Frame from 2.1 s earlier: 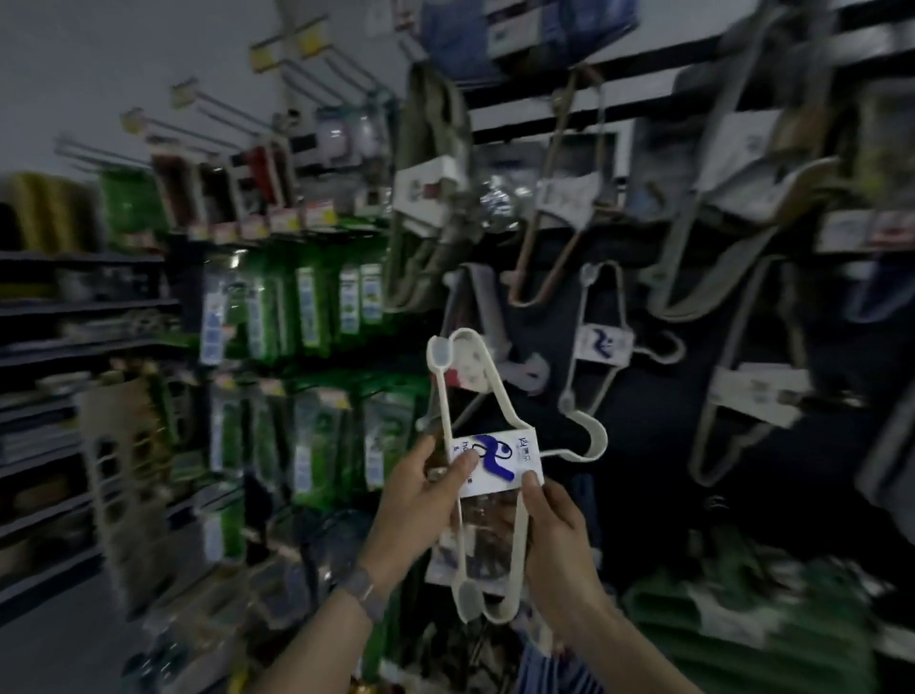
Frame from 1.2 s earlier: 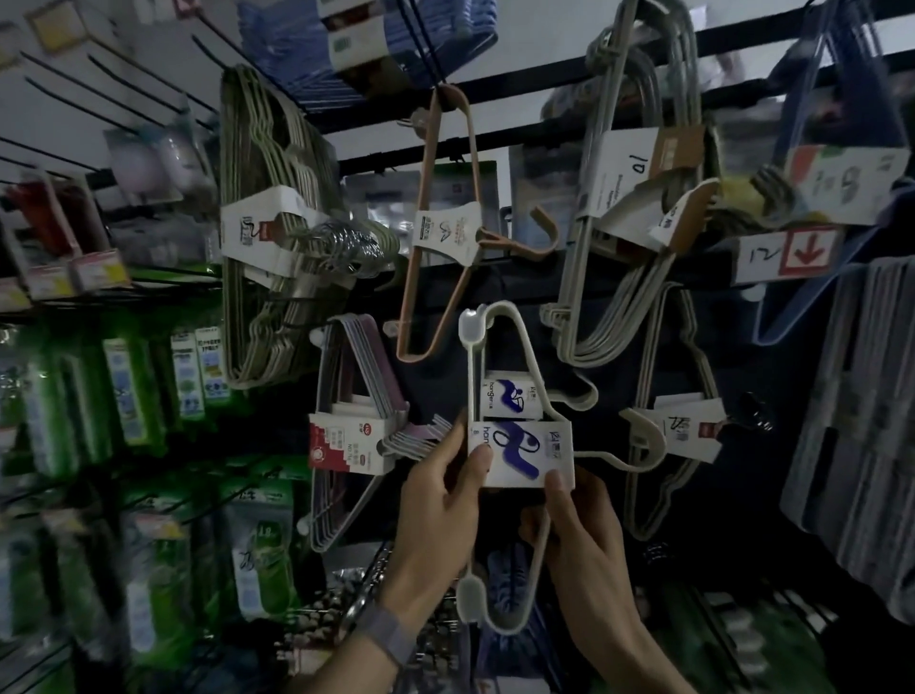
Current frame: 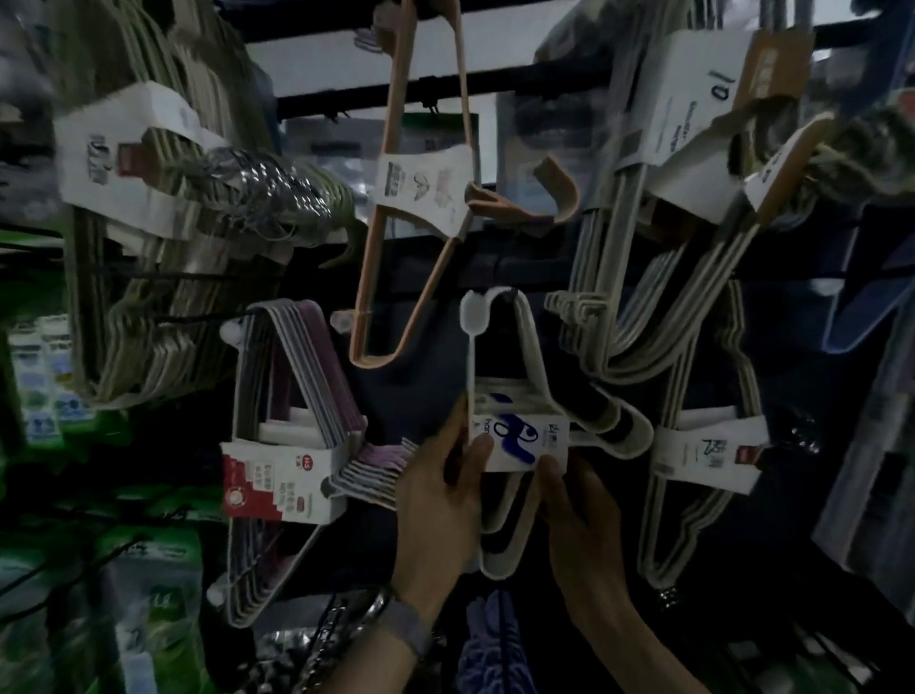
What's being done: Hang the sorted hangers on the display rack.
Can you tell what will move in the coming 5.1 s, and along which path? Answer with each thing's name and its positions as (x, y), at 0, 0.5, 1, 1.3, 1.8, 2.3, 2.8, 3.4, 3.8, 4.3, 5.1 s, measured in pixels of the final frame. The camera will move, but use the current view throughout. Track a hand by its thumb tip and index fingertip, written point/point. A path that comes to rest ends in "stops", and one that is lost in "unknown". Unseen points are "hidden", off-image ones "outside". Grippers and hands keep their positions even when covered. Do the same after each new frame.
white plastic hanger bundle with blue logo label: (515, 441) (497, 424) (491, 426) stops
left hand: (484, 439)/(473, 389) (470, 466)/(459, 404) (474, 516)/(460, 427) (531, 611)/(549, 546) unknown
right hand: (549, 459)/(535, 446) (529, 450)/(518, 440) (523, 458)/(526, 480) (561, 561)/(577, 583) unknown

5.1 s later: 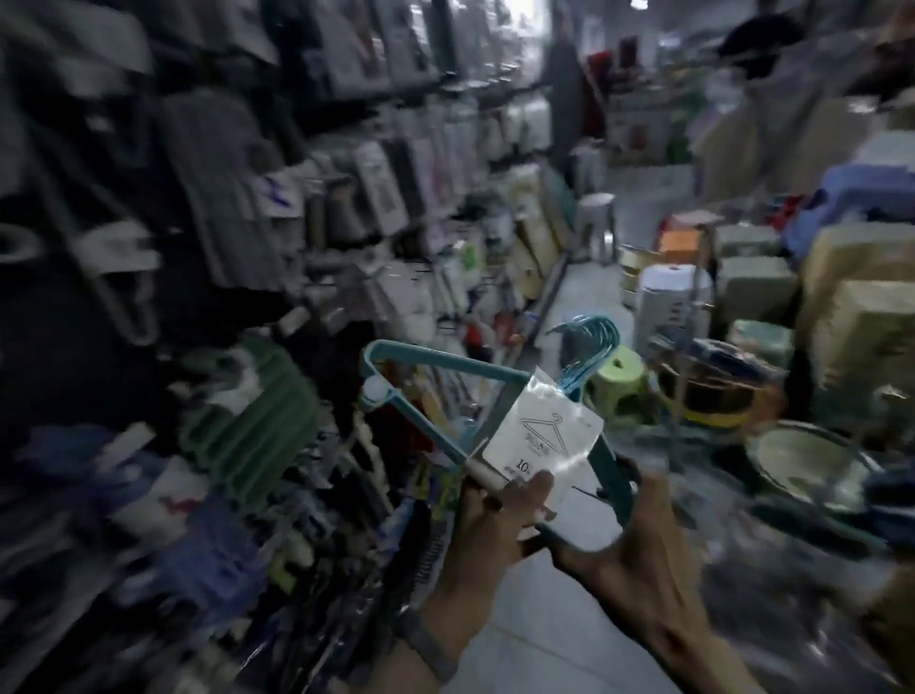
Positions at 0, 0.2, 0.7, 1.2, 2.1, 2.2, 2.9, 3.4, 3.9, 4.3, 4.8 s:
turquoise plastic hanger bundle: (538, 438) (369, 438) outside outside (136, 352) (100, 357) outside outside outside outside outside
left hand: (548, 477)/(529, 456) (355, 463)/(342, 446) outside outside (115, 379)/(113, 383) (72, 382)/(75, 389) outside outside outside outside outside
right hand: (542, 547)/(608, 463) (371, 547)/(444, 447) (42, 533)/(51, 532) (25, 445)/(17, 470) (172, 350)/(166, 366) (145, 370)/(141, 371) outside outside outside outside outside

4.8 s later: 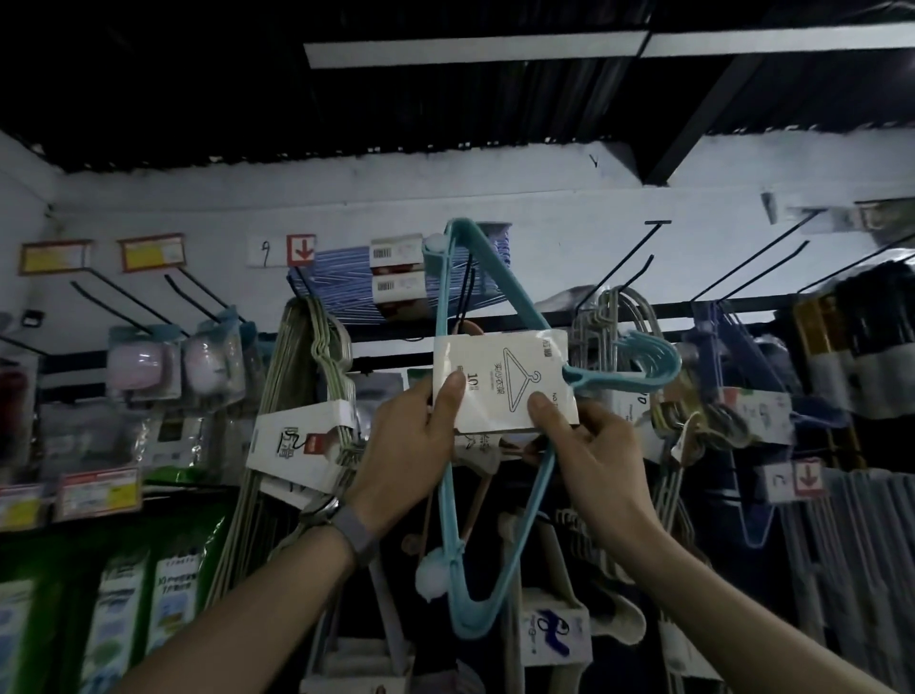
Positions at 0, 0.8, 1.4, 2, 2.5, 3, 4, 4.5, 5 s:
turquoise plastic hanger bundle: (503, 382) (489, 421) (498, 430) (492, 426) (496, 429) (480, 431) (466, 453) stops
left hand: (457, 373)/(471, 392) (454, 404)/(443, 415) (474, 503)/(448, 429) (484, 523)/(444, 446) (476, 521)/(453, 440) (464, 552)/(438, 485) unknown
right hand: (538, 394)/(533, 408) (497, 457)/(491, 450) (494, 551)/(527, 447) (474, 486)/(513, 463) (478, 476)/(507, 469) (472, 512)/(473, 514) unknown

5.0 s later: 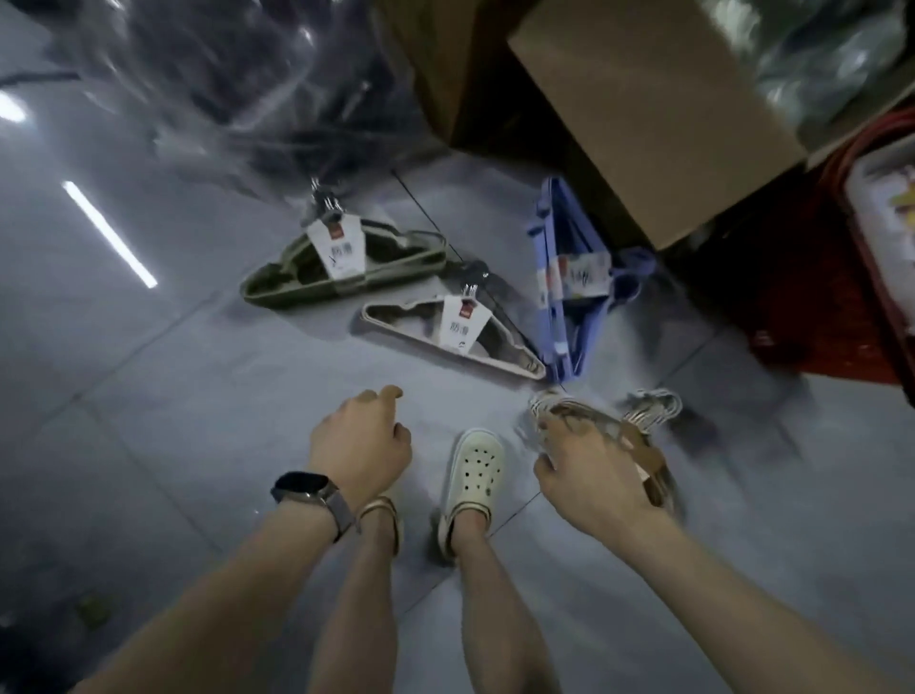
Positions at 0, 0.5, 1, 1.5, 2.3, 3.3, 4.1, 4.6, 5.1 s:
beige non-slip hanger bundle: (460, 328) (460, 328) (457, 327) (356, 321) hidden hidden hidden hidden hidden
left hand: (399, 421)/(400, 383) (408, 350)/(418, 286) (390, 345)/(402, 302) (178, 443)/(177, 306) unknown
right hand: (542, 453)/(538, 423) (478, 370)/(505, 310) (488, 370)/(503, 315) (491, 391)/(466, 233) unknown

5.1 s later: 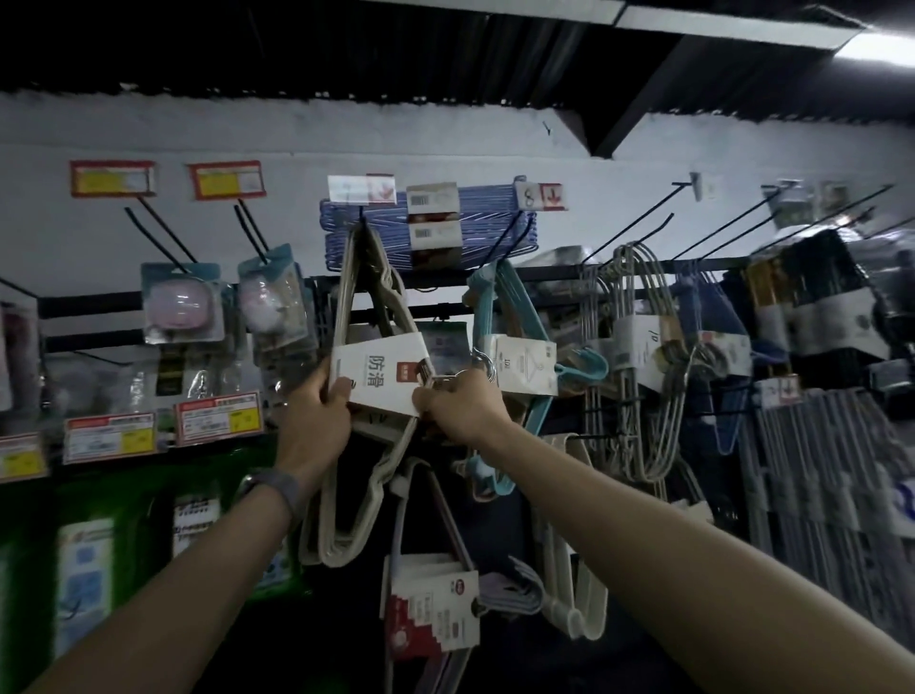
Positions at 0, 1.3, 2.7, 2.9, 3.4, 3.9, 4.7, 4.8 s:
left hand: (343, 376)/(336, 351) (364, 484)/(323, 408) unknown
right hand: (412, 395)/(428, 413) (413, 469)/(429, 414) unknown

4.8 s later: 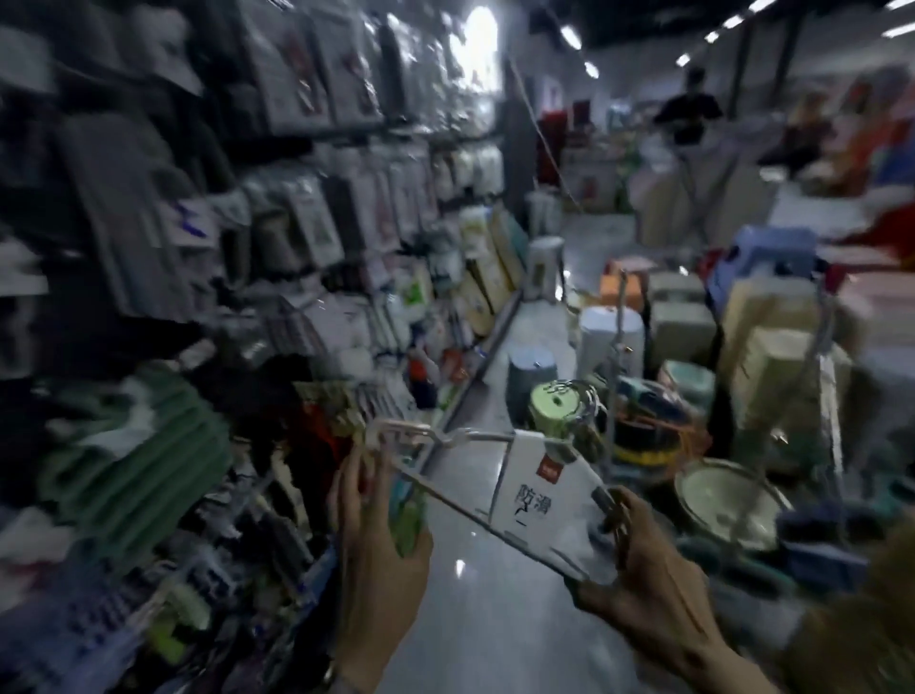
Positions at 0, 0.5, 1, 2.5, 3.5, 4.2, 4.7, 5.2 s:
beige non-slip hanger bundle: (538, 497) (245, 345) (122, 325) (84, 224) (11, 243) outside outside hidden
left hand: (429, 512)/(389, 445) (250, 380)/(224, 364) (102, 341)/(106, 333) (56, 249)/(50, 236) outside outside (115, 332)/(97, 310) (477, 476)/(480, 462)
right hand: (568, 598)/(597, 495) (239, 436)/(311, 365) (149, 346)/(164, 377) (115, 258)/(118, 255) (42, 272)/(54, 276) (21, 276)/(39, 277) (162, 337)/(171, 337) (506, 486)/(516, 483)

